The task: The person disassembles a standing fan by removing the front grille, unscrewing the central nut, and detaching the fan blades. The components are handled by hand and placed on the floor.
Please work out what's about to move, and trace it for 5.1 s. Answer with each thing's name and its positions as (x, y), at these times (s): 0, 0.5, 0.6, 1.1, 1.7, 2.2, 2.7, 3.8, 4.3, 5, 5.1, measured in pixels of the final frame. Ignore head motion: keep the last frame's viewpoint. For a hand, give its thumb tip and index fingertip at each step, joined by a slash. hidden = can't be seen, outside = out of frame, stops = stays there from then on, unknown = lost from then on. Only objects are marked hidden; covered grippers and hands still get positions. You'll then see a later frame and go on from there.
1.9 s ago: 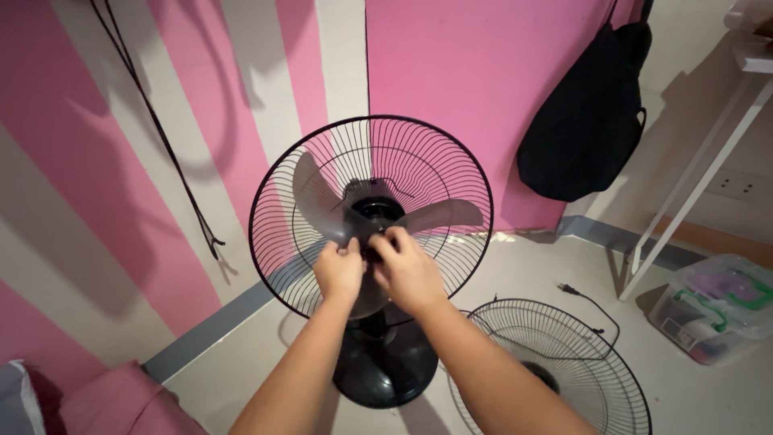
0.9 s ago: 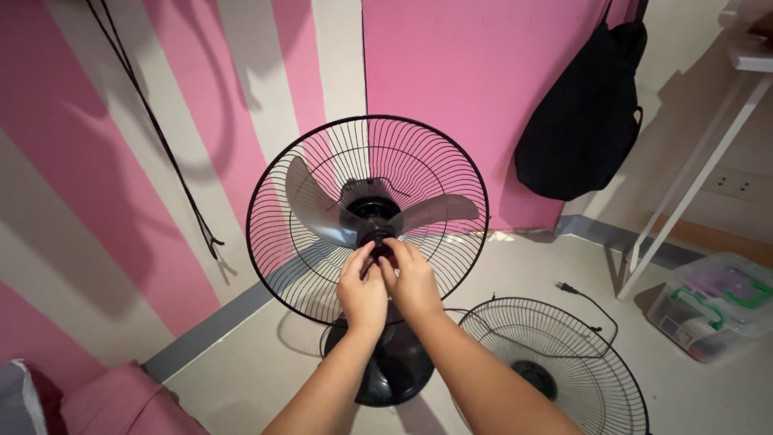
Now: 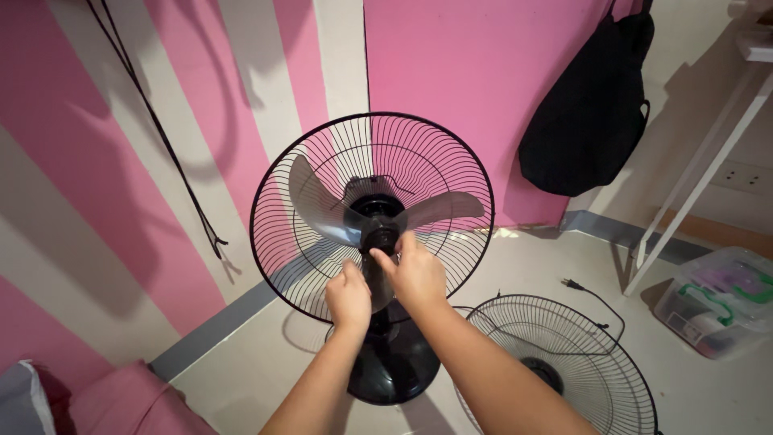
left hand: (347, 257)/(367, 288) (376, 265)/(368, 257) (369, 264)/(364, 250) (373, 262)/(366, 246) (370, 264)/(364, 245) stops
right hand: (373, 253)/(400, 249) (377, 252)/(397, 249) (382, 246)/(401, 258) (380, 264)/(386, 244) (380, 263)/(383, 243) (385, 265)/(378, 243) (377, 264)/(392, 244) (374, 250)/(401, 260) (377, 254)/(398, 248) (388, 240)/(387, 266) (385, 243)/(396, 262)

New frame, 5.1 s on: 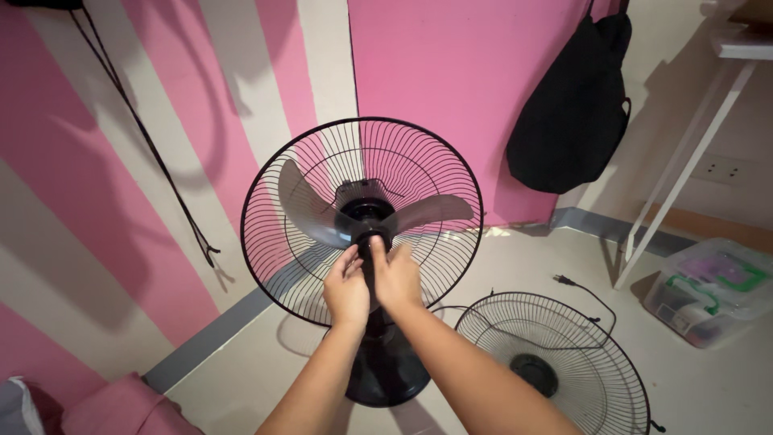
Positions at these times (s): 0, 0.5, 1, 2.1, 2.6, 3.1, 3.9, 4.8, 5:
round black blade cap nut: (370, 247) (369, 248) (371, 245) (473, 285) (526, 325) (532, 387) (510, 394) stops
left hand: (357, 268)/(354, 246) (351, 263)/(351, 243) (353, 266)/(352, 242) (458, 290)/(460, 281) (515, 320)/(516, 314) (525, 376)/(526, 371) (500, 376)/(500, 373) (365, 276)/(358, 273) (343, 271)/(322, 262)
right hand: (373, 244)/(385, 262) (362, 253)/(385, 257) (359, 247)/(377, 263) (486, 280)/(465, 278) (541, 317)/(524, 316) (544, 383)/(535, 377) (532, 383)/(531, 384) (370, 266)/(376, 263) (368, 261)/(396, 252)

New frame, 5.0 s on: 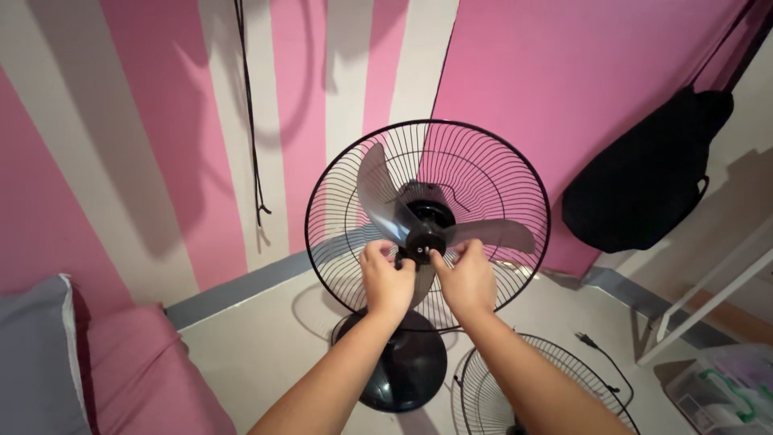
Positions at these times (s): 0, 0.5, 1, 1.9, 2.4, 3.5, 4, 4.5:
translucent gray three-blade fan rotor: (424, 240) (418, 241) (421, 246) (427, 266) (452, 284) (570, 389) (531, 418) (519, 429)
left hand: (405, 258)/(387, 244) (419, 233)/(402, 242) (428, 234)/(405, 248) (431, 255)/(408, 266) (467, 279)/(439, 281) (593, 381)/(586, 389) (543, 416)/(535, 403) (527, 427)/(530, 433)
right hand: (433, 254)/(460, 254) (435, 226)/(425, 243) (434, 230)/(428, 250) (439, 250)/(432, 272) (478, 272)/(467, 292) (616, 386)/(607, 384) (568, 416)/(553, 412) (548, 428)/(530, 431)

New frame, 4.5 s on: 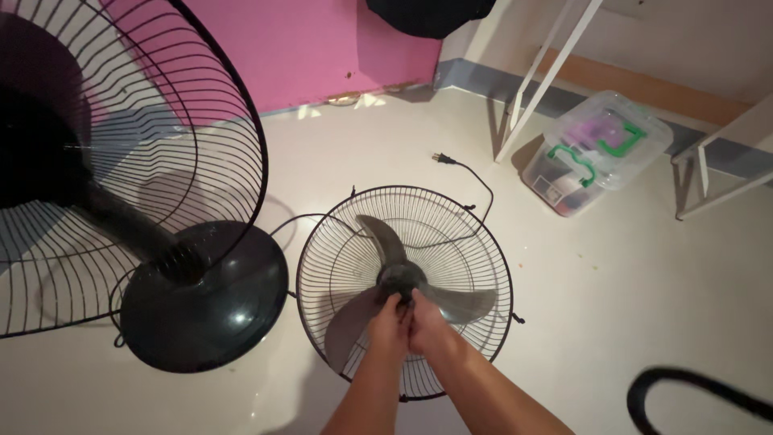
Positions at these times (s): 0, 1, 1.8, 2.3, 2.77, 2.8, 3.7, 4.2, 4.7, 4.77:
black grille locking ring: outside outside outside outside (32, 141) (32, 142) (39, 138) (23, 134) (17, 134) (22, 138)
left hand: (395, 296)/(401, 298) (351, 265)/(355, 258) outside outside unknown
right hand: (416, 288)/(398, 300) (372, 257)/(362, 270) outside outside/(2, 158) outside/(1, 169) outside/(0, 170) outside outside outside outside

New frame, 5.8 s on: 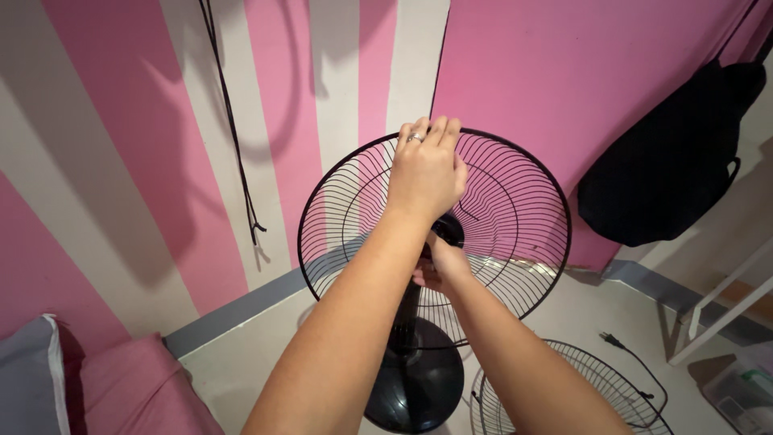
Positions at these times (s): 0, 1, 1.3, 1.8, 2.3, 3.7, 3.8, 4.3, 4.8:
left hand: (455, 155)/(453, 120) (457, 157)/(452, 120) (461, 156)/(457, 120) (456, 158)/(455, 124) (453, 157)/(451, 123) (428, 223)/(421, 257) (434, 226)/(410, 257) (424, 228)/(426, 249) (417, 231)/(427, 255)
right hand: (423, 225)/(418, 250) (409, 236)/(431, 257) (412, 233)/(429, 243) (441, 223)/(417, 247) (429, 225)/(418, 242) (439, 224)/(444, 256) (439, 225)/(442, 256) (437, 226)/(447, 250) (432, 227)/(451, 258)

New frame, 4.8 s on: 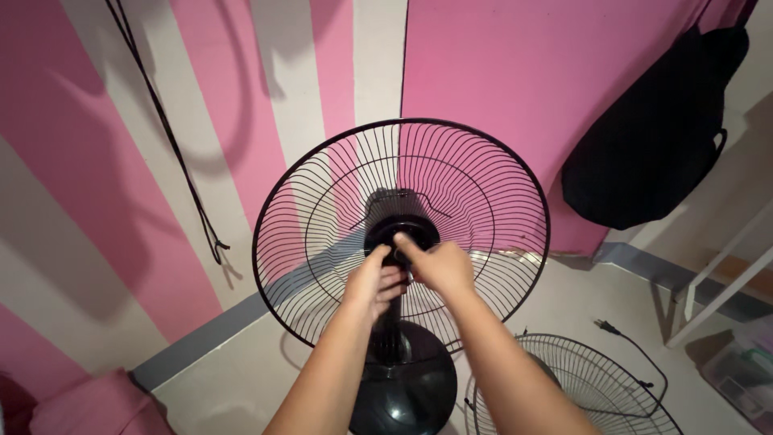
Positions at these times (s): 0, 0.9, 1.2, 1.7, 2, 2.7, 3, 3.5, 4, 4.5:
left hand: (385, 243)/(401, 267) (385, 246)/(408, 268) (385, 254)/(399, 264) (395, 264)/(401, 233) (396, 300)/(403, 274) (386, 288)/(382, 252) (379, 283)/(368, 247) (393, 286)/(380, 256) (389, 288)/(386, 241) (377, 294)/(364, 241)
right hand: (400, 238)/(425, 270) (403, 249)/(414, 244) (417, 237)/(421, 262) (415, 241)/(410, 259) (399, 242)/(403, 241) (424, 248)/(418, 242) (422, 245)/(418, 236) (408, 248)/(401, 239) (417, 266)/(414, 250) (421, 260)/(420, 246)

